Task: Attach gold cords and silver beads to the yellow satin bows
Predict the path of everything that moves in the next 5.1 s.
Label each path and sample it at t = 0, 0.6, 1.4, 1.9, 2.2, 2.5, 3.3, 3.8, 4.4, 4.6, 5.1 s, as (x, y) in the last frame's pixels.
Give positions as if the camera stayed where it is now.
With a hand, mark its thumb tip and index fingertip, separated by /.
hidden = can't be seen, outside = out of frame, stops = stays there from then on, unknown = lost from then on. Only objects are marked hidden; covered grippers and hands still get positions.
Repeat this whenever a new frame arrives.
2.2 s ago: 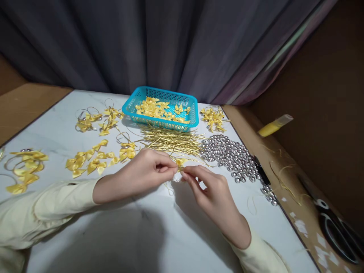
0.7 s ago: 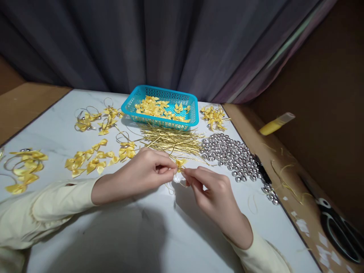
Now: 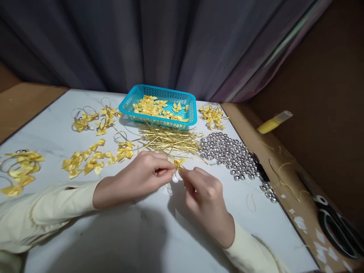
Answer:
yellow satin bow with gold cord and silver bead: (178, 164) (179, 160) (181, 163) (184, 172) (185, 191) (185, 192) (185, 201) (182, 193) (182, 188) (182, 184) (185, 173)
left hand: (171, 169)/(166, 182) (173, 165)/(173, 175) (175, 168)/(177, 176) (176, 174)/(174, 185) (177, 184)/(173, 197) (173, 186)/(167, 201) (169, 196)/(172, 207) (176, 187)/(176, 195) (174, 183)/(175, 192) (172, 180)/(175, 189) (169, 176)/(175, 183)
right hand: (190, 178)/(178, 183) (191, 169)/(188, 173) (186, 176)/(182, 186) (195, 167)/(197, 179) (180, 171)/(184, 182) (184, 163)/(187, 177) (199, 149)/(202, 164) (184, 176)/(189, 174) (184, 180)/(189, 183) (195, 173)/(200, 174) (219, 151)/(221, 154)

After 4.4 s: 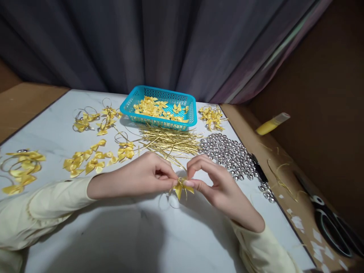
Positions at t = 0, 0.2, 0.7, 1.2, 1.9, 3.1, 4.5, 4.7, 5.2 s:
yellow satin bow with gold cord and silver bead: (182, 187) (182, 184) (186, 173) (180, 174) (181, 187) (175, 182) (165, 165) (160, 165) (161, 165)
left hand: (175, 182)/(176, 191) (173, 180)/(175, 188) (170, 176)/(175, 183) (170, 173)/(173, 179) (172, 182)/(176, 190) (169, 180)/(172, 183) (158, 160)/(157, 162) (155, 159)/(156, 160) (155, 158)/(157, 161)
right hand: (185, 180)/(190, 182) (195, 173)/(200, 174) (218, 152)/(221, 154) (213, 154)/(210, 150) (181, 177)/(188, 182) (203, 178)/(203, 182) (214, 161)/(216, 165) (218, 157)/(219, 163) (188, 163)/(186, 153)

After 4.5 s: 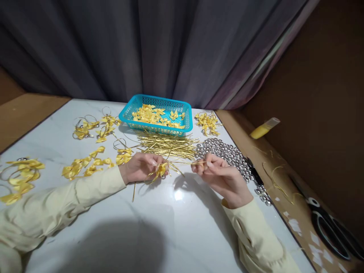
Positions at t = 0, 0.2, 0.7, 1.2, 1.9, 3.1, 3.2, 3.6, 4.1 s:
yellow satin bow with gold cord and silver bead: (161, 170) (156, 170) (158, 170) (153, 184) (151, 184) (142, 174) (141, 174) (144, 177) (148, 181)
left hand: (155, 165)/(154, 167) (152, 164)/(153, 165) (152, 163)/(154, 166) (147, 172)/(149, 177) (153, 175)/(148, 177) (150, 175)/(145, 172) (149, 175)/(145, 172) (152, 173)/(149, 175) (153, 174)/(174, 174)
right hand: (207, 164)/(209, 169) (210, 161)/(212, 166) (183, 167)/(181, 157) (190, 163)/(189, 161) (176, 175)/(173, 176) (172, 183)/(173, 195) (172, 178)/(175, 185) (188, 171)/(180, 163) (179, 175)/(176, 179)

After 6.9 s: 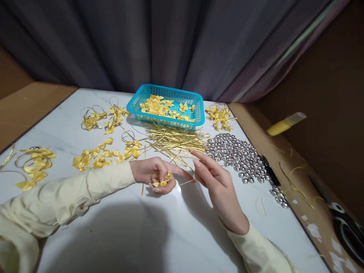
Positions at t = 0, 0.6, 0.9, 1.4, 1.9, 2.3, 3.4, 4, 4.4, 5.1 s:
yellow satin bow with gold cord and silver bead: (162, 180) (161, 180) (161, 179) (160, 178) (162, 180) (157, 183) (174, 184) (174, 179) (168, 188) (154, 210)
left hand: (162, 180)/(193, 184) (162, 179)/(193, 184) (163, 176)/(193, 184) (166, 175)/(175, 186) (168, 180)/(181, 185) (163, 184)/(190, 193) (180, 181)/(171, 189) (189, 198)/(200, 178) (189, 203)/(178, 215) (167, 206)/(159, 226)
right hand: (195, 161)/(188, 151) (211, 153)/(204, 143) (206, 160)/(200, 160) (184, 178)/(176, 175) (190, 176)/(183, 182) (207, 166)/(199, 174) (205, 169)/(200, 164) (214, 184)/(203, 171) (280, 154)/(269, 144) (271, 162)/(265, 142)

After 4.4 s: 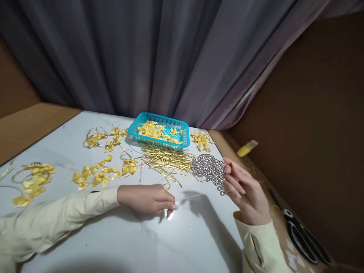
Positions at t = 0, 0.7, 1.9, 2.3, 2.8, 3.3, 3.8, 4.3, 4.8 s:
yellow satin bow with gold cord and silver bead: (162, 195) (152, 211) (145, 184) (159, 185) (161, 183) (161, 189) (159, 193) (161, 189) (163, 187)
left hand: (178, 206)/(169, 219) (162, 206)/(155, 225) (142, 191)/(148, 185) (161, 178)/(159, 186) (166, 180)/(167, 186) (167, 184)/(163, 191) (165, 187)/(163, 195) (166, 182)/(165, 193) (165, 182)/(165, 189)

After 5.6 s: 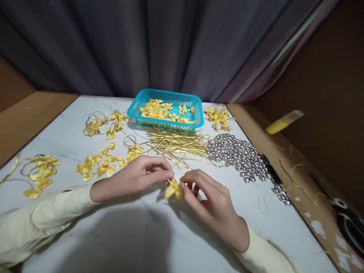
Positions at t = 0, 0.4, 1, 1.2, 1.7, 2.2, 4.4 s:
yellow satin bow with gold cord and silver bead: (173, 190) (174, 190) (174, 190) (175, 190) (170, 181) (174, 190) (176, 175)
left hand: (175, 174)/(173, 179) (174, 183)/(177, 183) (170, 187)/(175, 187) (171, 186)/(176, 188) (168, 175)/(171, 179) (175, 183)/(174, 187) (103, 142)/(91, 184)
right hand: (185, 186)/(180, 186) (186, 188)/(179, 185) (185, 188)/(178, 186) (186, 188)/(178, 186) (190, 187)/(180, 185) (192, 181)/(183, 182) (193, 179)/(184, 181)

